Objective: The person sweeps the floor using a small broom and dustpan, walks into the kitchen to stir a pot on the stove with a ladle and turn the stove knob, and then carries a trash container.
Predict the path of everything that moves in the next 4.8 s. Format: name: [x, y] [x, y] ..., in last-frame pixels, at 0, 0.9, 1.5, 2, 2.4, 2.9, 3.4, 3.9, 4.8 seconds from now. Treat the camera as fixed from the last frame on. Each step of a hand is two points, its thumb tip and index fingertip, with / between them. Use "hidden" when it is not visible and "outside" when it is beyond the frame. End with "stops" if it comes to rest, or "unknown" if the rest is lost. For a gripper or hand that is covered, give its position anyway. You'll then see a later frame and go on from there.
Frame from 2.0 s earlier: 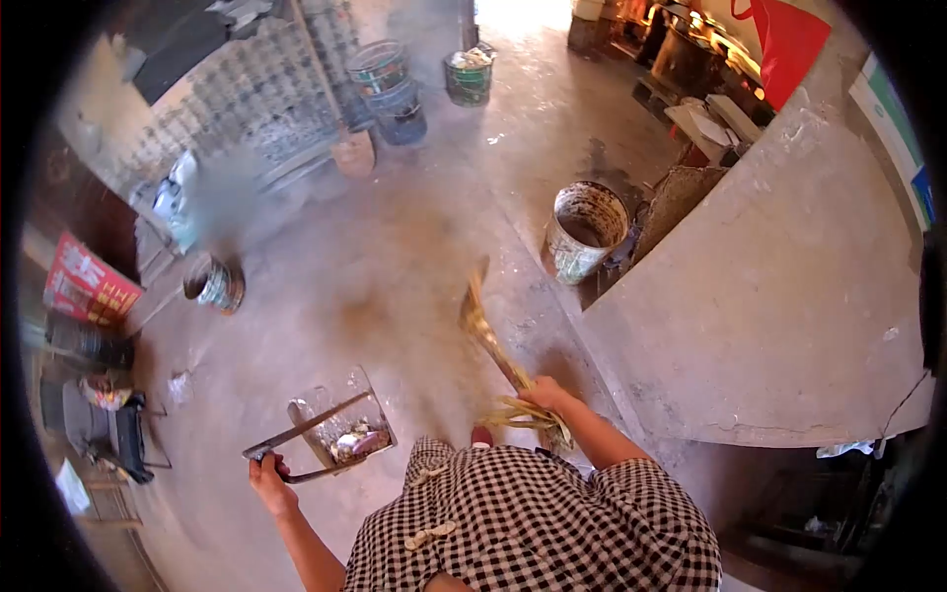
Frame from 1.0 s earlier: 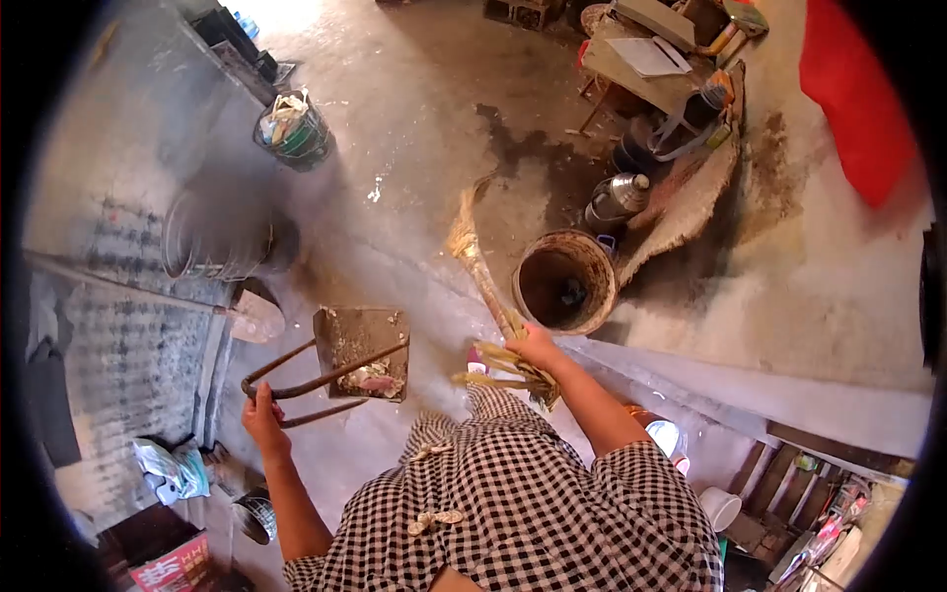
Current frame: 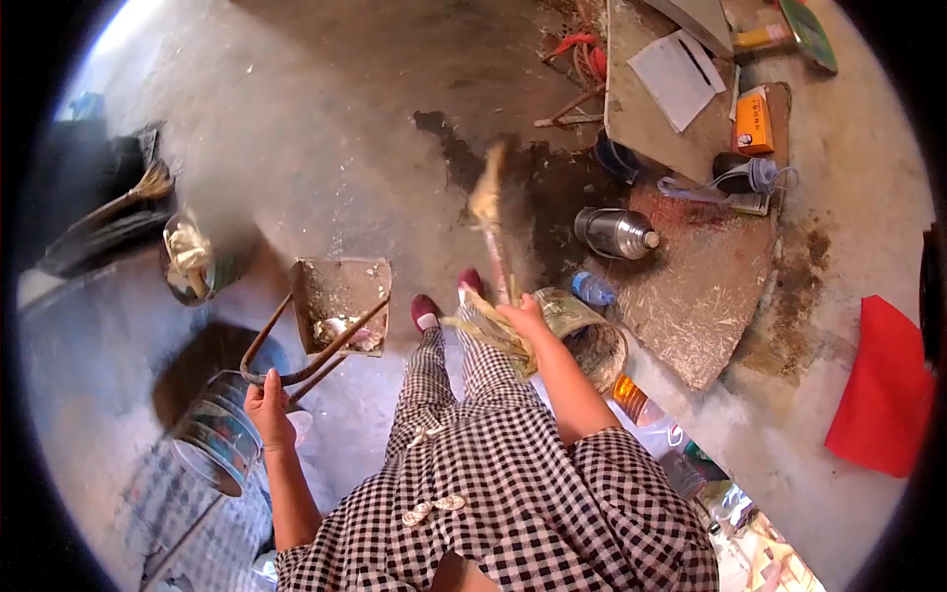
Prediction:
straw broom with wrapped handle: [499, 259] [510, 102] outside outside outside outside outside outside outside
metal dustpan with long loop handle: [339, 311] [317, 48] outside outside outside outside outside outside outside
left hand: [270, 372]/[273, 388] [224, 81]/[221, 89] outside outside outside stops
right hand: [500, 307]/[511, 299] [499, 118]/[517, 124] [498, 4]/[515, 15] outside outside outside outside outside [504, 1]/[517, 5]

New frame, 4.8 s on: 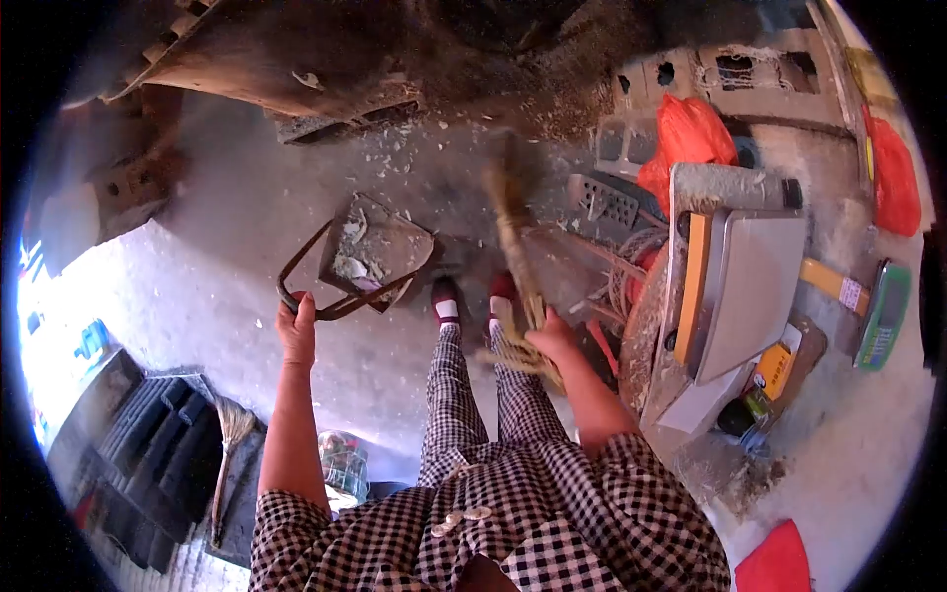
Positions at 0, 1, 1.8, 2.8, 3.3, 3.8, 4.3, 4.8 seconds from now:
straw broom with wrapped handle: [516, 259] [485, 183] [379, 259] [417, 291] [256, 290] [273, 379] [165, 270] [243, 389]
metal dustpan with long loop handle: [374, 255] [331, 280] [297, 307] [244, 442] [248, 424] [239, 426] [229, 435] [231, 444]
left hand: [307, 295]/[307, 297] [294, 313]/[297, 313] [288, 324]/[288, 321] [254, 478]/[256, 474] [257, 451]/[261, 447] [242, 444]/[249, 443] [235, 450]/[243, 450] [236, 452]/[244, 452]
right hand: [535, 332]/[548, 304] [523, 253]/[532, 222] [467, 288]/[450, 244] [429, 332]/[450, 308] [309, 345]/[304, 305] [296, 388]/[285, 357] [178, 281]/[181, 267] [236, 376]/[230, 357]

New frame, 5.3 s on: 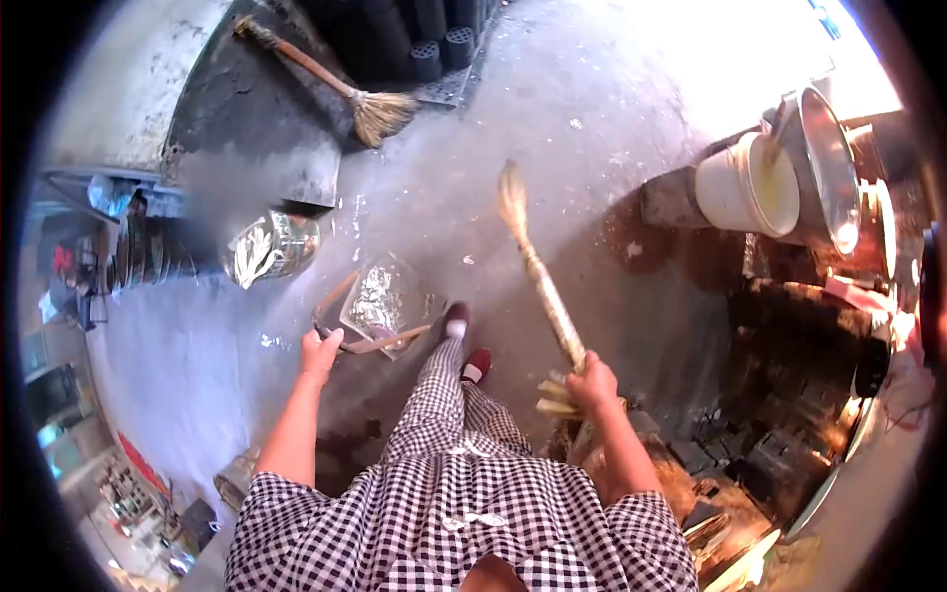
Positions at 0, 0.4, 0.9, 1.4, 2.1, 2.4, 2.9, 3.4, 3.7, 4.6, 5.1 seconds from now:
straw broom with wrapped handle: [545, 289] [596, 180] [532, 197] [417, 195] [341, 175] [373, 218] [407, 260] [539, 175] [618, 136] [701, 65] [699, 43]
metal dustpan with long loop handle: [388, 303] [385, 259] [371, 236] [347, 261] [312, 313] [316, 309] [335, 307] [381, 269] [439, 143] outside outside
left hand: [339, 333]/[334, 340] [356, 291]/[350, 299] [350, 258]/[347, 263] [340, 290]/[340, 292] [309, 341]/[314, 346] [303, 332]/[310, 337] [314, 345]/[318, 350] [350, 309]/[349, 321] [369, 173]/[358, 183] outside outside
right hand: [576, 375]/[587, 359] [625, 239]/[635, 223] [556, 243]/[571, 236] [488, 200]/[471, 180] [384, 141]/[372, 137] [411, 203]/[396, 196] [447, 262]/[442, 250] [582, 230]/[590, 217] [643, 189]/[650, 188] [697, 66]/[698, 81] [690, 34]/[686, 45]

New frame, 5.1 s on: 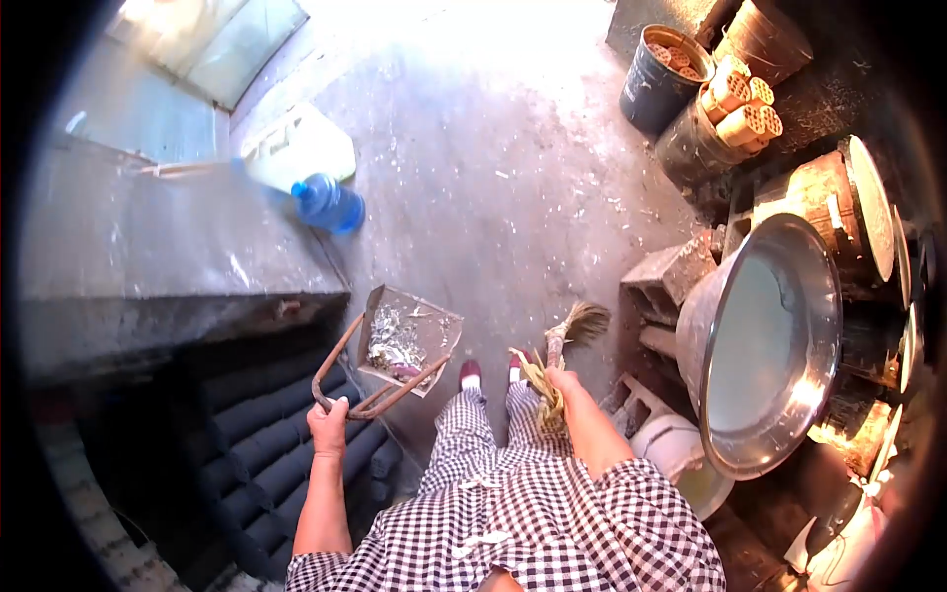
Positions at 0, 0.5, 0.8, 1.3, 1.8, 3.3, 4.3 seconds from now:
straw broom with wrapped handle: [556, 352] [571, 285] [530, 212] [586, 196] [610, 118] [481, 166] [545, 93]
metal dustpan with long loop handle: [405, 342] [409, 207] [437, 166] [467, 140] [468, 132] [406, 166] [404, 89]
left hand: [342, 399]/[339, 411] [375, 239]/[368, 248] [399, 183]/[393, 190] [436, 148]/[431, 154] [433, 131]/[432, 136] [393, 173]/[392, 181] [389, 92]/[389, 95]
right hand: [543, 374]/[548, 379] [559, 301]/[564, 319] [541, 251]/[553, 252] [577, 229]/[590, 232] [627, 146]/[635, 143] [554, 172]/[548, 160] [581, 116]/[587, 119]

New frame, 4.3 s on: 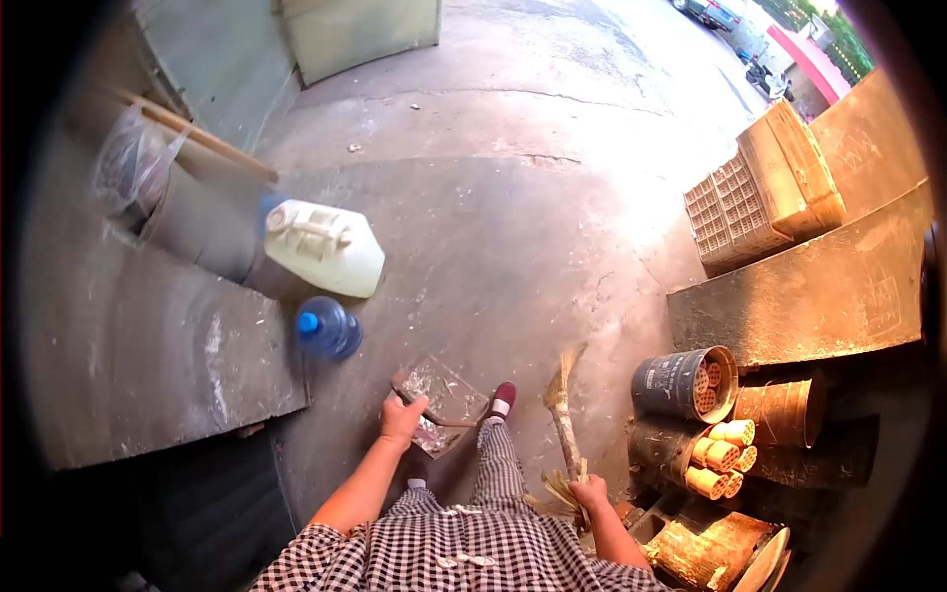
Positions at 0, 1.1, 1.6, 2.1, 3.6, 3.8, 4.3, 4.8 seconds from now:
straw broom with wrapped handle: [565, 432] [570, 163] [469, 68] [388, 68] [442, 66] [434, 50] [412, 70] [427, 81]
metal dustpan with long loop handle: [440, 406] [440, 79] [394, 79] [360, 100] [376, 106] stops
left hand: [424, 401]/[422, 401] [430, 83]/[428, 87] [389, 83]/[389, 89] [362, 106]/[363, 109] [355, 107]/[357, 107] stops
right hand: [573, 486]/[578, 482] [606, 187]/[613, 189] [517, 68]/[515, 65] [421, 56]/[417, 55] [477, 46]/[475, 47] [456, 45]/[456, 43] [445, 48]/[436, 50] [453, 70]/[452, 72]

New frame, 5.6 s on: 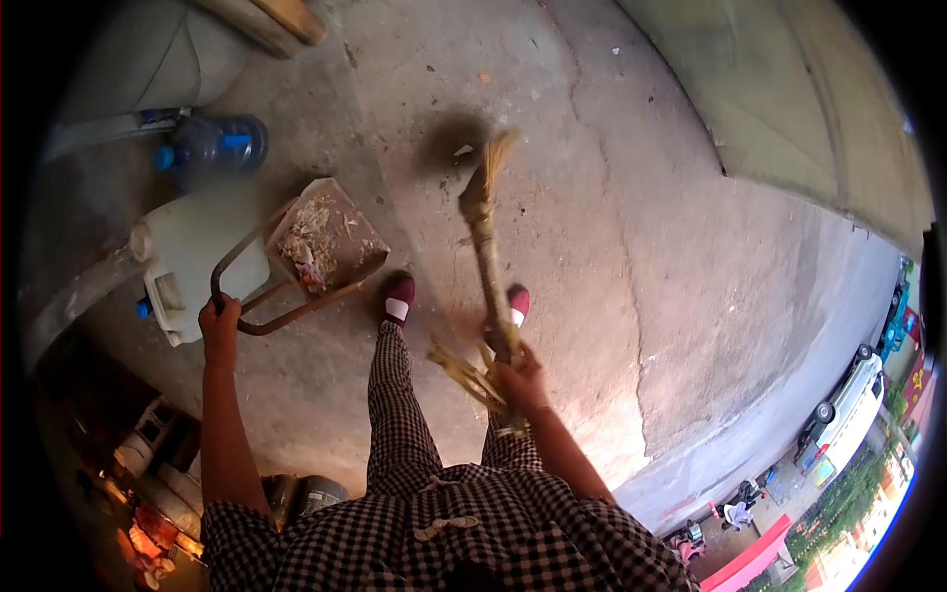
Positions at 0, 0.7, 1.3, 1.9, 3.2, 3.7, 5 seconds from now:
straw broom with wrapped handle: [488, 274] [518, 213] [413, 295] [406, 179] [502, 423] [308, 397] [90, 403]
metal dustpan with long loop handle: [326, 241] [304, 242] [281, 252] [246, 262] [230, 462] [242, 563] [86, 490]
left hand: [232, 296]/[232, 309] [235, 301]/[233, 309] [233, 288]/[233, 299] [222, 276]/[225, 283] [232, 501]/[241, 503] [244, 563]/[247, 563] [87, 493]/[90, 493]
right hand: [500, 364]/[513, 342] [587, 303]/[593, 263] [498, 378]/[505, 335] [443, 247]/[460, 221] [550, 482]/[575, 463] [364, 425]/[372, 404] [88, 409]/[86, 398]

